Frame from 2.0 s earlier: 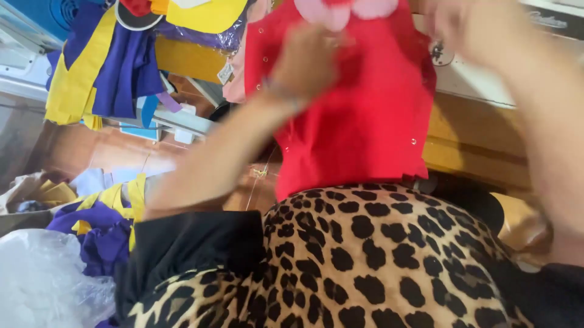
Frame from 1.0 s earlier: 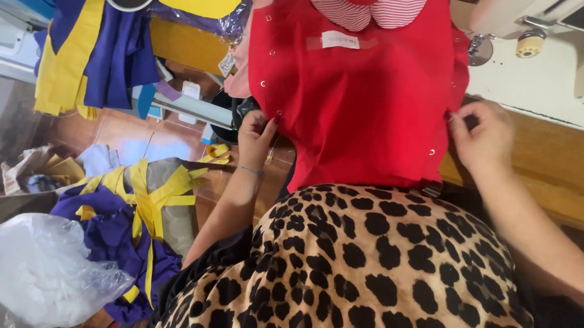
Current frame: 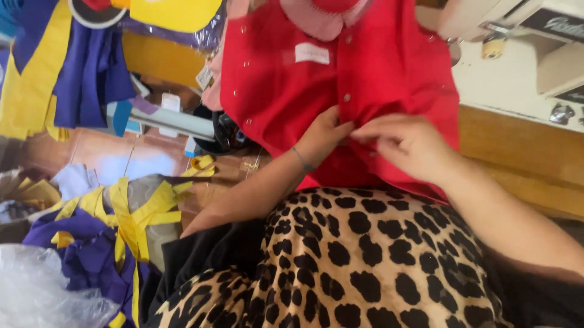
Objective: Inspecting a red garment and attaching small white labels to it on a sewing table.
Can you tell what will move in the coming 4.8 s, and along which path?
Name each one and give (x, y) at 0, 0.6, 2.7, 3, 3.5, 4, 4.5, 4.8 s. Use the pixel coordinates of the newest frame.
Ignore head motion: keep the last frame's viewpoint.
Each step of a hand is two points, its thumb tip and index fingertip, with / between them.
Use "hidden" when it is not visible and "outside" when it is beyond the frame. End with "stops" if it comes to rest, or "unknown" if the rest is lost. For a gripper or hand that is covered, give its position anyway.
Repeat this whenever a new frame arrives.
red garment with striped collar: (342, 91) (327, 84) (358, 121) (358, 121) (358, 121) (358, 121) (360, 107) (367, 105)
striped pocket piece embroidered LOURDES: hidden (408, 66) (513, 185) (481, 147) (350, 189) (357, 151) stops
small white name label: (312, 54) (312, 54) (312, 54) (312, 54) (312, 54) (312, 54) (323, 69) (326, 71)
left hand: (357, 117)/(360, 113) (337, 110)/(348, 99) (428, 255)/(445, 175) (370, 149)/(370, 127) (284, 154)/(287, 150) (297, 120)/(288, 119) (323, 74)/(322, 60) (337, 77)/(323, 67)
right hand: (383, 141)/(363, 132) (378, 114)/(368, 95) unknown

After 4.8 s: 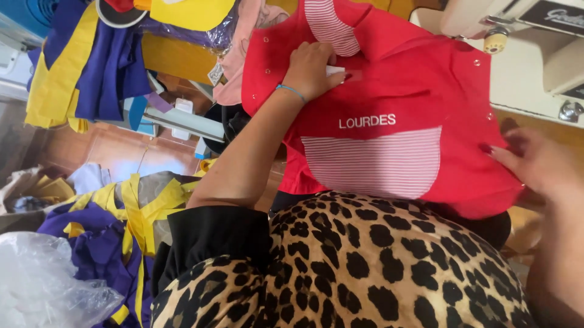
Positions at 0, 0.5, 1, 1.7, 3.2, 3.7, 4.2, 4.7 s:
small white name label: (334, 72) (336, 73) (311, 89) (262, 120) (384, 180) (395, 171) (369, 149) (371, 149)
left hand: (344, 74)/(331, 64) (345, 76)/(333, 66) (340, 81)/(327, 87) (259, 106)/(261, 106) (386, 172)/(390, 170) (386, 173)/(389, 156) (361, 151)/(365, 148) (361, 148)/(374, 147)
right hand: (494, 138)/(505, 139) (359, 58)/(342, 44) (362, 60)/(343, 49) (373, 68)/(352, 61) (407, 171)/(400, 153) (404, 167)/(399, 159) (392, 161)/(395, 150) (387, 159)/(391, 144)

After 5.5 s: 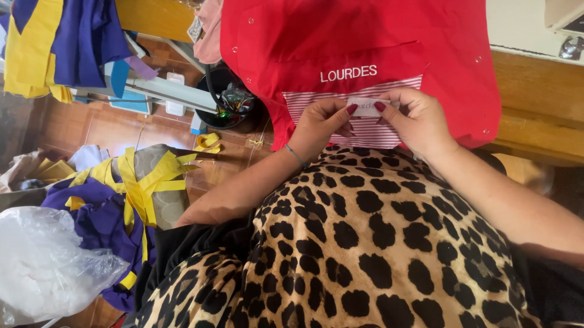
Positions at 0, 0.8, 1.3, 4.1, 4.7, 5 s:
striped pocket piece embroidered LOURDES: (352, 93) (352, 93) (352, 93) (362, 100) (362, 106) (369, 110)
small white name label: (368, 108) (361, 80) (354, 12) (360, 23) stops
left hand: (352, 108)/(356, 105) (343, 79)/(346, 79) (297, 56)/(300, 56) (317, 103)/(317, 101) (323, 106)/(325, 100) (334, 104)/(334, 101)
right hand: (378, 103)/(377, 96) (381, 79)/(374, 70) (382, 13)/outside outside outside outside

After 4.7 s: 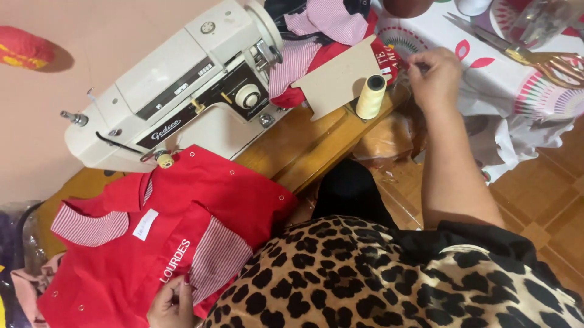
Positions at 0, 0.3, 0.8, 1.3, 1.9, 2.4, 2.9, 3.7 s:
left hand: (186, 282)/(183, 276) (188, 276)/(186, 274) (190, 275)/(190, 272) (195, 271)/(193, 269) (196, 271)/(197, 268) (200, 271)/(197, 267) stops
right hand: (414, 65)/(409, 59) (422, 73)/(411, 66) (410, 77)/(395, 69) (395, 90)/(388, 84) (401, 79)/(400, 74) (383, 83)/(385, 77) (379, 87)/(382, 81) (380, 89)/(379, 85)

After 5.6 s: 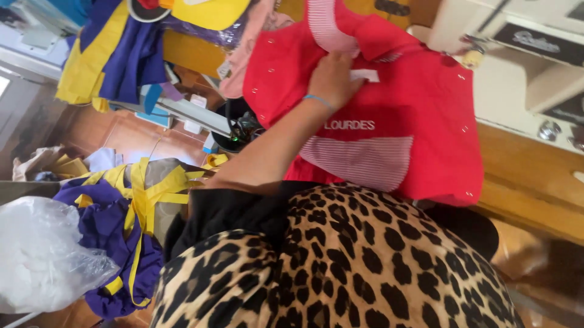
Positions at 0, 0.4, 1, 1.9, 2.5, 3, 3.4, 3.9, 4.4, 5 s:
small white name label: (364, 77) (365, 81) (328, 87) (311, 58) (308, 58) stops
left hand: (361, 78)/(352, 64) (363, 87)/(361, 78) (329, 95)/(331, 85) (298, 55)/(312, 49) (310, 59)/(304, 56) (305, 60)/(299, 59) (303, 58)/(298, 58) (301, 56)/(296, 57) (306, 54)/(302, 54) (304, 59)/(303, 60)

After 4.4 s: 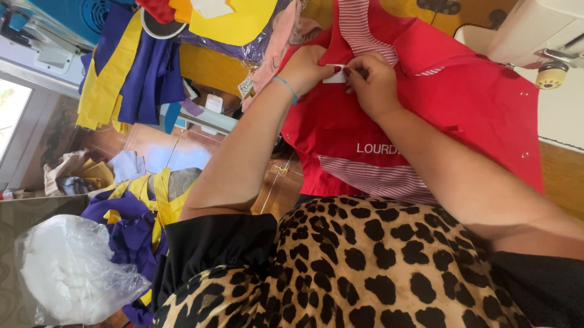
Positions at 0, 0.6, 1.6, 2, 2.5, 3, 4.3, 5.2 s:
red garment with striped collar: (409, 115) (407, 115) (408, 115) (407, 115) (397, 117) (397, 132) (404, 127) (434, 99)
small white name label: (336, 74) (336, 73) (337, 74) (342, 72) (342, 72) (340, 88) (357, 85) hidden
left hand: (334, 67)/(330, 67) (332, 73)/(332, 74) (337, 71)/(333, 72) (339, 68)/(329, 66) (341, 71)/(325, 56) (340, 87)/(319, 52) (469, 73)/(478, 59) (409, 82)/(409, 52)
right hand: (349, 70)/(347, 71) (347, 69)/(348, 70) (349, 73)/(348, 65) (360, 77)/(358, 58) (416, 93)/(405, 82) (421, 139)/(426, 115) (463, 125)/(494, 87) (530, 108)/(558, 94)

